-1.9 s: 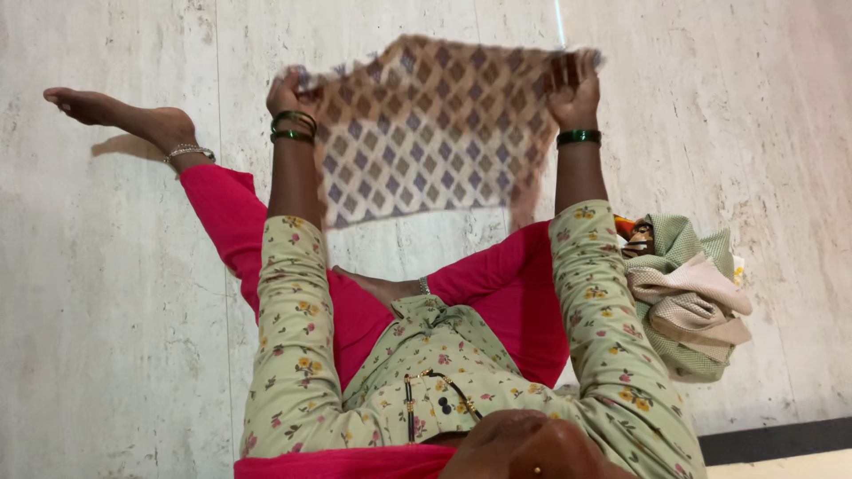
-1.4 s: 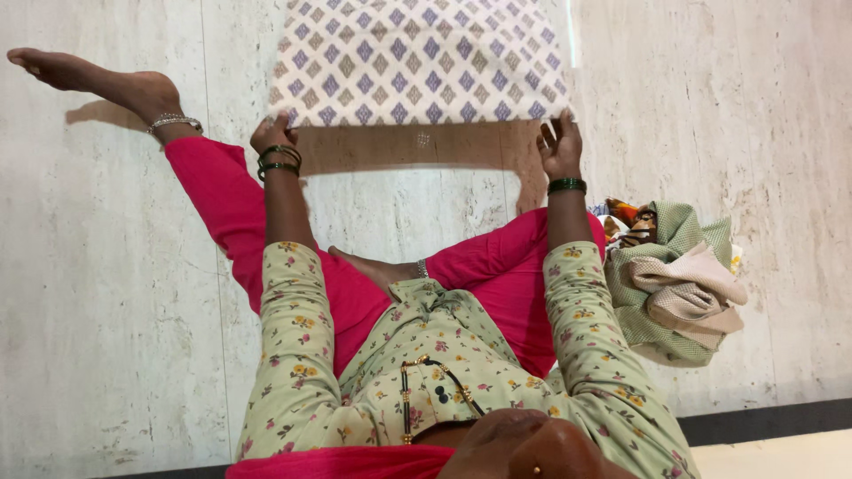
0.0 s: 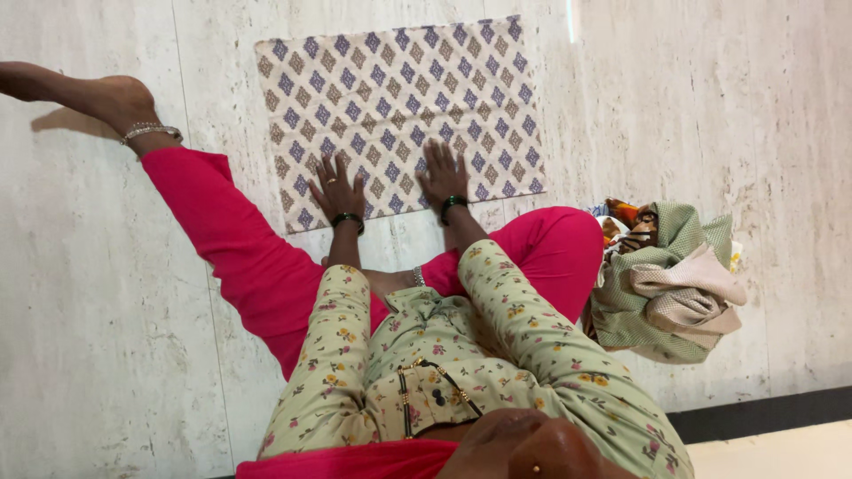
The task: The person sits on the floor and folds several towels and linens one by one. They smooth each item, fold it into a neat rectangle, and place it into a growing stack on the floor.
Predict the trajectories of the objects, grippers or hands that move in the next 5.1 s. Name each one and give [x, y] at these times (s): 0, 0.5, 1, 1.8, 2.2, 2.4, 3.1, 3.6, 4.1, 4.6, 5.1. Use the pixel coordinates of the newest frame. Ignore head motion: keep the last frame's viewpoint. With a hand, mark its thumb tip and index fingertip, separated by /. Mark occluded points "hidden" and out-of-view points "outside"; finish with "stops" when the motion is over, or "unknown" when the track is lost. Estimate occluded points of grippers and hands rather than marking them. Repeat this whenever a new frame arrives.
cream cloth with purple and brown diamonds: [401, 122] [401, 122] [400, 162] [397, 178] [404, 194] [396, 184] [402, 186] [405, 143] [396, 148] [400, 156] [397, 159]
left hand: [358, 176]/[333, 153] [321, 180]/[304, 166] [368, 189]/[352, 163] [313, 190]/[313, 204] [380, 190]/[371, 159] [367, 177]/[356, 152] [314, 168]/[314, 161] [275, 71]/[280, 71] [301, 178]/[302, 161] [312, 182]/[289, 180] [302, 180]/[293, 185]
right hand: [418, 173]/[427, 144] [477, 152]/[496, 138] [409, 184]/[408, 160] [497, 162]/[507, 168] [412, 176]/[412, 150] [411, 163]/[418, 137] [489, 149]/[482, 118] [507, 60]/[507, 62] [517, 134]/[534, 116] [519, 142]/[510, 148] [514, 141]/[505, 150]

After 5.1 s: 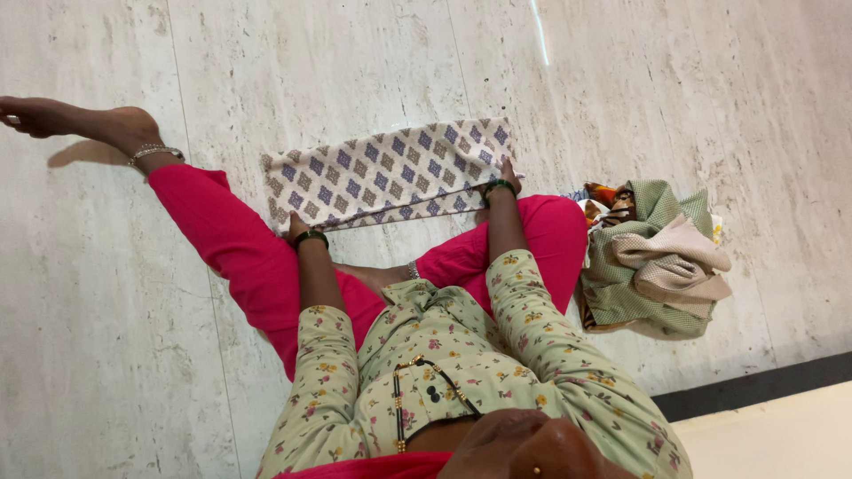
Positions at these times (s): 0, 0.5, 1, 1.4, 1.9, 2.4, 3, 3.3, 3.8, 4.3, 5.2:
cream cloth with purple and brown diamonds: [390, 174] [395, 167] [391, 178] [392, 179] [392, 174] [417, 170] [402, 107] [404, 154] [404, 167] [408, 176] [407, 179]
left hand: [295, 203]/[286, 208] [243, 153]/[255, 151] [288, 207]/[278, 215] [301, 210]/[292, 210] [302, 199]/[295, 207] [260, 187]/[260, 208] [227, 136]/[244, 150] [291, 189]/[294, 208] [302, 203]/[296, 214] [273, 138]/[279, 148] [272, 204]/[271, 206]
right hand: [508, 148]/[500, 158] [527, 106]/[520, 109] [500, 174]/[509, 182] [494, 175]/[505, 179] [493, 159]/[483, 171] [564, 132]/[563, 131] [562, 89]/[559, 92] [514, 138]/[518, 146] [520, 170]/[534, 165] [526, 103]/[522, 114] [528, 161]/[530, 162]

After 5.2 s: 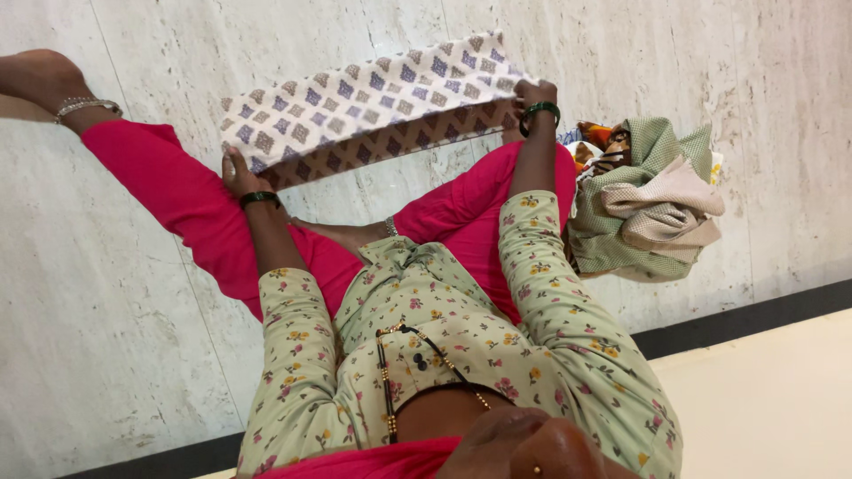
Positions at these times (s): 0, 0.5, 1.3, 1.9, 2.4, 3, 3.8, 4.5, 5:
cream cloth with purple and brown diamonds: [379, 106] [371, 104] [373, 101] [379, 115] [364, 83] [364, 119] stops
left hand: [228, 139]/[229, 141] [276, 170]/[260, 169] [278, 159]/[278, 168] [232, 95]/[223, 122] [258, 139]/[246, 135] [320, 105]/[294, 71] [263, 103]/[224, 83] [355, 125]/[338, 100] [248, 126]/[210, 112]
right hand: [522, 77]/[524, 78] [527, 83]/[503, 107] [515, 67]/[511, 84] [549, 25]/[542, 39] [511, 57]/[521, 66] [352, 89]/[353, 57] [479, 38]/[512, 14] [367, 110]/[367, 76] [478, 41]/[508, 16]

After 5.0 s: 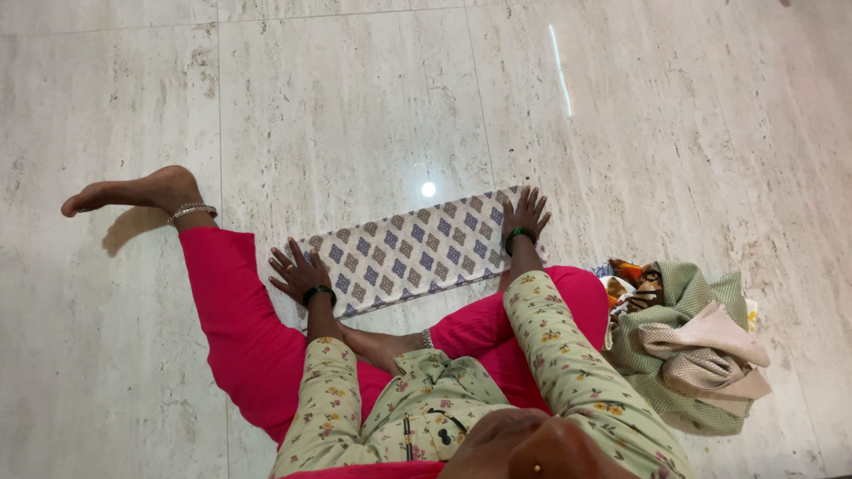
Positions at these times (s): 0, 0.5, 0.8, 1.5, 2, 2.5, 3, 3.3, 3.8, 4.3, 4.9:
cream cloth with purple and brown diamonds: [414, 253] [414, 253] [414, 253] [414, 253] [414, 253] [414, 253] [414, 253] [405, 216] [409, 221] [428, 216] [442, 203]
left hand: [311, 250]/[285, 237] [404, 258]/[396, 232] [347, 241]/[327, 222] [358, 241]/[333, 221] [388, 243]/[373, 220] [315, 251]/[290, 241] [309, 248]/[290, 263] [304, 246]/[297, 261] [313, 248]/[322, 252] [336, 242]/[343, 247] [433, 219]/[430, 214]
right hand: [504, 199]/[529, 182] [394, 254]/[398, 225] [442, 216]/[455, 191] [437, 219]/[453, 194] [412, 239]/[421, 212] [499, 203]/[523, 192] [513, 221]/[536, 227] [510, 223]/[520, 232] [505, 214]/[510, 215] [499, 209]/[504, 213] [451, 219]/[453, 212]

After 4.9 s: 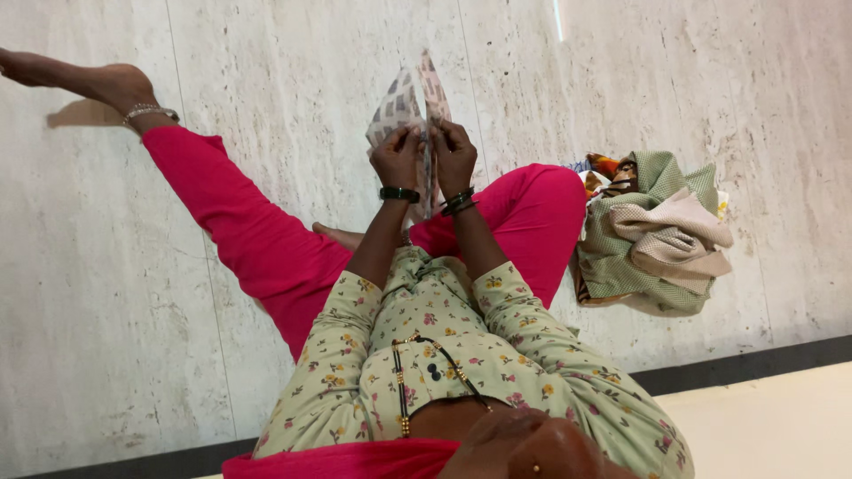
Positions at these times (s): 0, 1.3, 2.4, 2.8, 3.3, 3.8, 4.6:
cream cloth with purple and brown diamonds: [414, 122] [386, 120] [383, 134] [381, 148] [397, 159] [399, 160] [391, 155]
left hand: [415, 132]/[410, 126] [348, 102]/[352, 103] [313, 150]/[317, 151] [326, 182]/[330, 188] [342, 200]/[336, 205] [344, 202]/[340, 210] [376, 171]/[353, 142]
right hand: [435, 132]/[437, 124] [436, 183]/[450, 158] [429, 186]/[432, 185] [435, 183]/[450, 160] [455, 181]/[466, 160] [452, 168]/[466, 164] [399, 171]/[405, 143]

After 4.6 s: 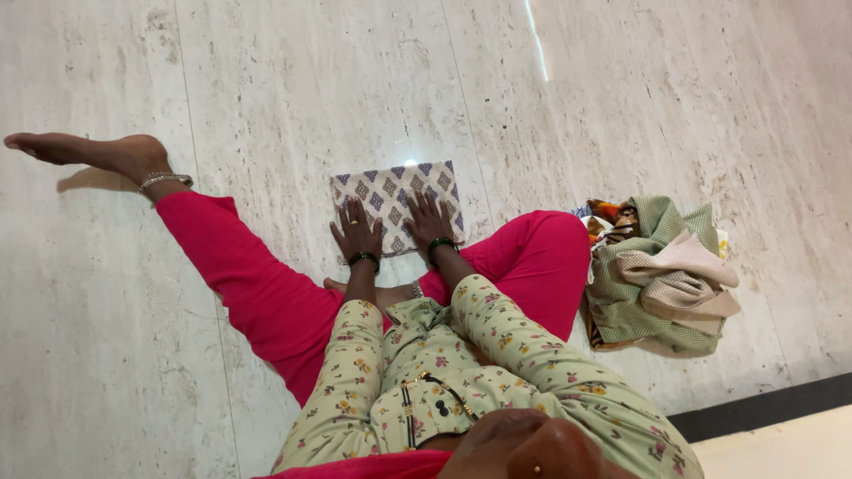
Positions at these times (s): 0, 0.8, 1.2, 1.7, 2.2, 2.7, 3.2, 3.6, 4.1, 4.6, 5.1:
cream cloth with purple and brown diamonds: [397, 208] [406, 231] [410, 237] [399, 226] [401, 143] [389, 174] [355, 180] [329, 139] [298, 87] [297, 87] [277, 82]
left hand: [383, 223]/[361, 197] [403, 217]/[395, 189] [385, 216]/[376, 192] [377, 218]/[360, 194] [363, 214]/[337, 199] [353, 218]/[332, 199] [390, 237]/[378, 215] [366, 197]/[355, 175] [345, 153]/[323, 126] [342, 159]/[326, 135] [338, 171]/[310, 147]
right hand: [405, 222]/[410, 195] [403, 220]/[396, 197] [423, 198]/[431, 173] [434, 214]/[453, 198] [410, 121]/[407, 115] [419, 254]/[413, 236] [435, 244]/[442, 221] [425, 247]/[444, 211] [424, 252]/[446, 211] stops

